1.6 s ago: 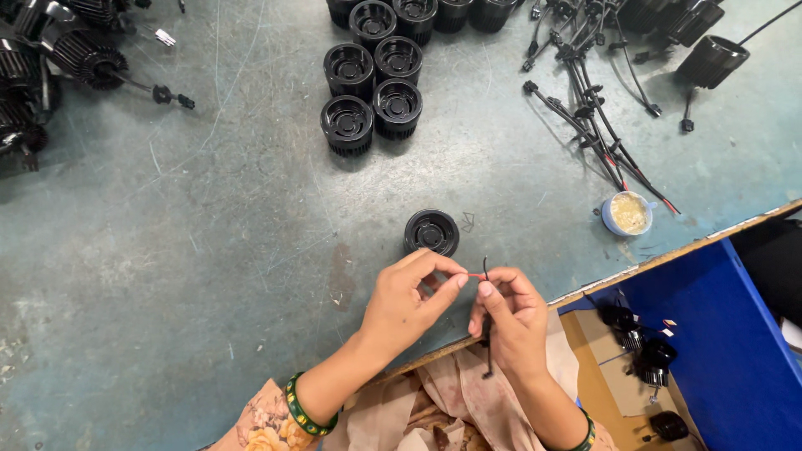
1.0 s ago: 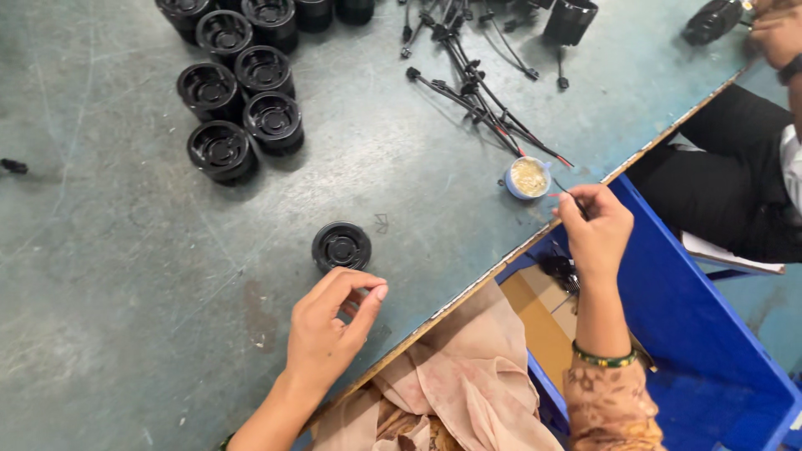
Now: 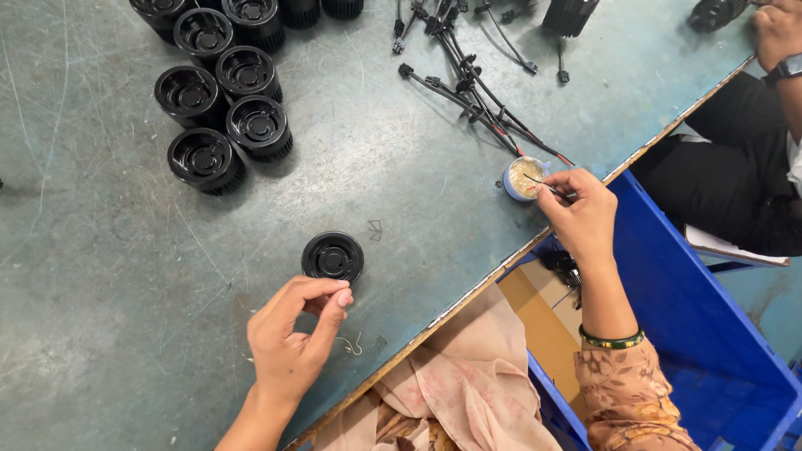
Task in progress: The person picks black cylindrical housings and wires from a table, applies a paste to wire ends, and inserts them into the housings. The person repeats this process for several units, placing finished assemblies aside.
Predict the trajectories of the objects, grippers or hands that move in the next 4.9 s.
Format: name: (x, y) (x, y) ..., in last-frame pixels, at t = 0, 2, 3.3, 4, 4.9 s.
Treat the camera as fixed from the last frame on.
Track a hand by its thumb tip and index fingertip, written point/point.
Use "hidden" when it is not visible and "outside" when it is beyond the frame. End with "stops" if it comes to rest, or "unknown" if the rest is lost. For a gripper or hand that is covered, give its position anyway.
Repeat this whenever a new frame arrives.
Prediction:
black cable with red lead and connector: (560, 195) hidden (574, 193) (578, 189) (427, 290)
left hand: (346, 293)/(339, 280) (419, 248)/(418, 240) (348, 299)/(343, 287) (344, 302)/(339, 290) (402, 269)/(406, 249)

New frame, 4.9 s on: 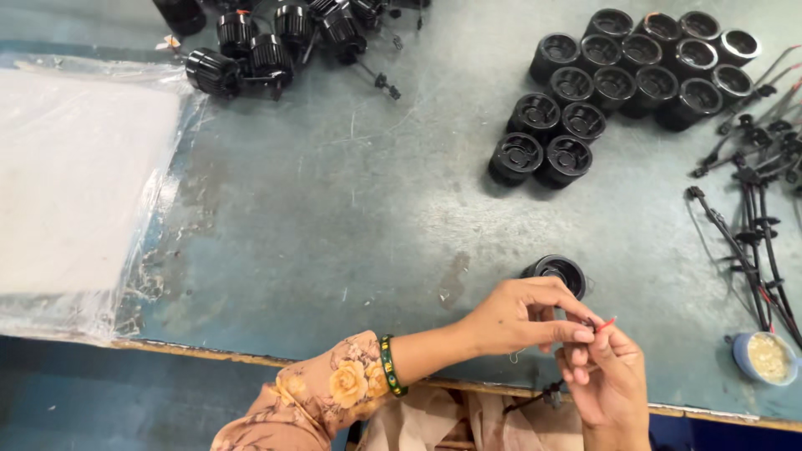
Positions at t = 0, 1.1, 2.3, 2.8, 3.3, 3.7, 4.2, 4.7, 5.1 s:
black finned cylindrical housing: (554, 277) (554, 277) (545, 272) (553, 283) (557, 291) (575, 309) (587, 337) (588, 330) (520, 214)
black cable with red lead and connector: (570, 370) (531, 372) (548, 376) (554, 379) (568, 350) (559, 376) (548, 406) (541, 404) (543, 248)
left hand: (581, 333)/(594, 321) (549, 322)/(552, 315) (511, 250)/(535, 270) (528, 271)/(541, 272) (539, 301)/(544, 256) (552, 348)/(566, 273) (562, 381)/(590, 303) (564, 374)/(584, 294) (516, 243)/(501, 181)
right hand: (606, 337)/(585, 335) (545, 341)/(536, 331) (554, 335)/(558, 327) (553, 332)/(554, 325) (556, 334)/(563, 328) (556, 345)/(562, 341) (564, 355)/(580, 341) (565, 352)/(578, 331) (538, 245)/(549, 244)

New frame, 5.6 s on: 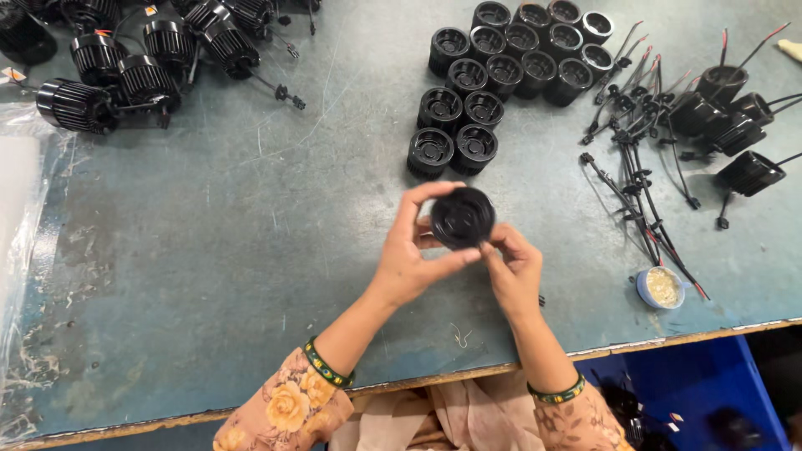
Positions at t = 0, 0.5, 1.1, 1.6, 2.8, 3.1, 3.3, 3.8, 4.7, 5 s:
black finned cylindrical housing: (462, 218) (485, 254) (465, 235) (462, 249) (492, 291) (492, 295) (487, 291) (467, 286) (481, 281) (472, 288)
black cable with red lead and connector: (499, 254) (514, 292) (483, 272) (494, 290) (523, 315) (515, 310) (510, 306) (499, 299) (484, 330) (474, 328)
left hand: (471, 255)/(445, 187) (486, 293)/(477, 223) (470, 276)/(456, 210) (475, 286)/(453, 218) (493, 313)/(500, 263) (500, 314)/(506, 266) (491, 311)/(497, 260) (460, 308)/(476, 253) (482, 310)/(486, 248) (473, 314)/(481, 253)
right hand: (477, 241)/(478, 238) (490, 272)/(488, 260) (481, 279)/(483, 274) (478, 287)/(479, 288) (524, 309)/(512, 286) (513, 315)/(500, 299) (501, 299)/(494, 290) (474, 296)/(472, 294) (503, 310)/(502, 280) (484, 300)/(484, 299)

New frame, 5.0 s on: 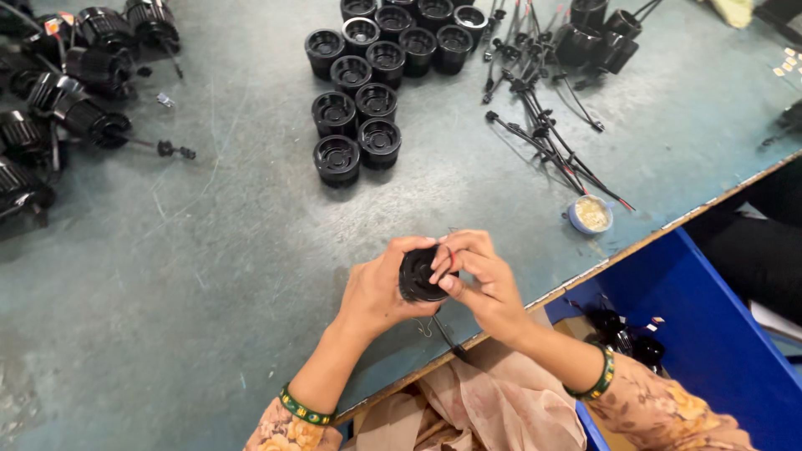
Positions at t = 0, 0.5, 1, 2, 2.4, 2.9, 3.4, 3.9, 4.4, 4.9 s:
black finned cylindrical housing: (425, 276) (437, 278) (464, 227) (629, 77) stops
black finned cylindrical housing: (378, 143) (378, 143) (378, 143) (378, 143) (381, 144) (392, 224) stops
black cable with red lead and connector: (439, 313) (482, 272) (527, 185) (653, 25) stops
bunch of black connector cables: (548, 142) (548, 142) (548, 142) (548, 142) (548, 142) (546, 136) (454, 154) (416, 192) stops
left hand: (438, 298)/(424, 239) (453, 305)/(434, 243) (443, 289)/(399, 212) (421, 267)/(414, 245) (408, 249)/(398, 226) (403, 247)/(377, 211) (401, 240)/(377, 211) (396, 239)/(367, 202) (393, 250)/(368, 201) (408, 241)/(375, 204)
right hand: (440, 283)/(439, 282) (495, 278)/(486, 278) (566, 166)/(559, 161) (542, 97)/(539, 96) (385, 169)/(390, 153) (521, 153)/(554, 130) (455, 171)/(451, 146) (481, 179)/(464, 173) (464, 207)/(443, 202) (462, 196)/(444, 193)

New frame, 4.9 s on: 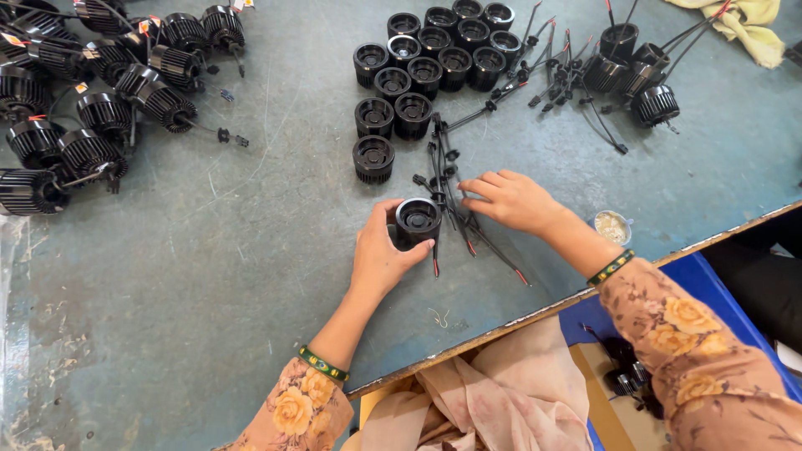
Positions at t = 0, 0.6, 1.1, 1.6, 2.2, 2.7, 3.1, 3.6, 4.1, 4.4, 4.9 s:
black finned cylindrical housing: (416, 222) (405, 212) (414, 221) (435, 235) (469, 265) (448, 256) (448, 256) (453, 269) (457, 268) (459, 265) (466, 273)
black cable with red lead and connector: (472, 223) (493, 304) (488, 328) (485, 321) (486, 331) (466, 320) (461, 310) (454, 315) (449, 325) (424, 322) (443, 304)
left hand: (429, 242)/(402, 205) (383, 212)/(411, 210) (393, 222)/(419, 222) (428, 248)/(423, 217) (473, 308)/(457, 238) (453, 294)/(428, 233) (452, 294)/(429, 232) (438, 306)/(438, 246) (462, 307)/(445, 239) (471, 305)/(450, 240) (478, 310)/(460, 250)
right hand: (484, 205)/(467, 201) (475, 268)/(468, 275) (462, 289)/(456, 299) (461, 280)/(458, 282) (478, 286)/(476, 266) (454, 298)/(459, 285) (468, 283)/(469, 261) (459, 279)/(460, 262) (452, 269)/(456, 260) (462, 260)/(466, 254) (490, 244)/(491, 238)

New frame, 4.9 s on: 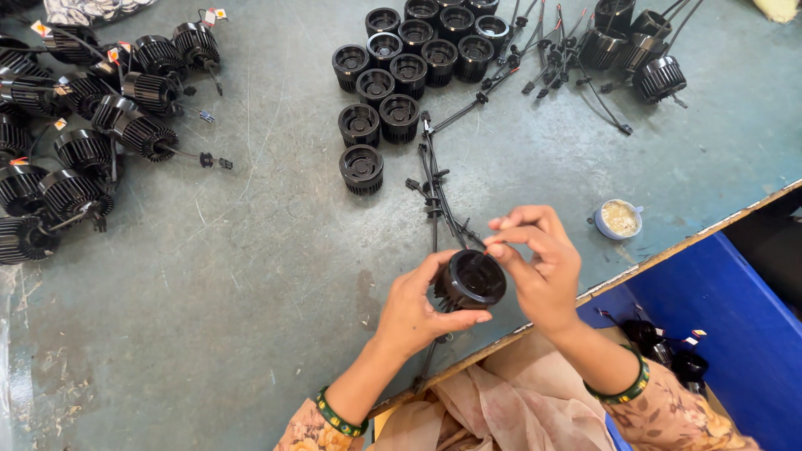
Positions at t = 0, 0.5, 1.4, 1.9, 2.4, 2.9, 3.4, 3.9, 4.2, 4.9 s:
black finned cylindrical housing: (467, 282) (460, 279) (476, 296) (462, 300) (498, 229) (536, 210) (534, 217) (541, 221) (533, 219) (487, 240)
black cable with red lead and connector: (447, 313) (467, 261) (518, 237) (513, 275) (525, 233) (531, 217) (528, 220) (535, 222) (532, 219) (517, 186)
left hand: (485, 316)/(461, 254) (482, 311)/(454, 249) (494, 328)/(469, 271) (485, 329)/(464, 268) (481, 258)/(523, 208) (508, 234)/(575, 189) (504, 241)/(571, 199) (515, 244)/(579, 203) (506, 247)/(567, 199) (490, 234)/(490, 225)
right hand: (491, 247)/(493, 241) (470, 262)/(471, 258) (547, 201)/(542, 203) (561, 239)/(553, 230) (551, 235)/(545, 229) (526, 224)/(522, 215) (524, 222)/(519, 211) (530, 220)/(527, 211) (534, 219)/(529, 213) (494, 255)/(501, 221)

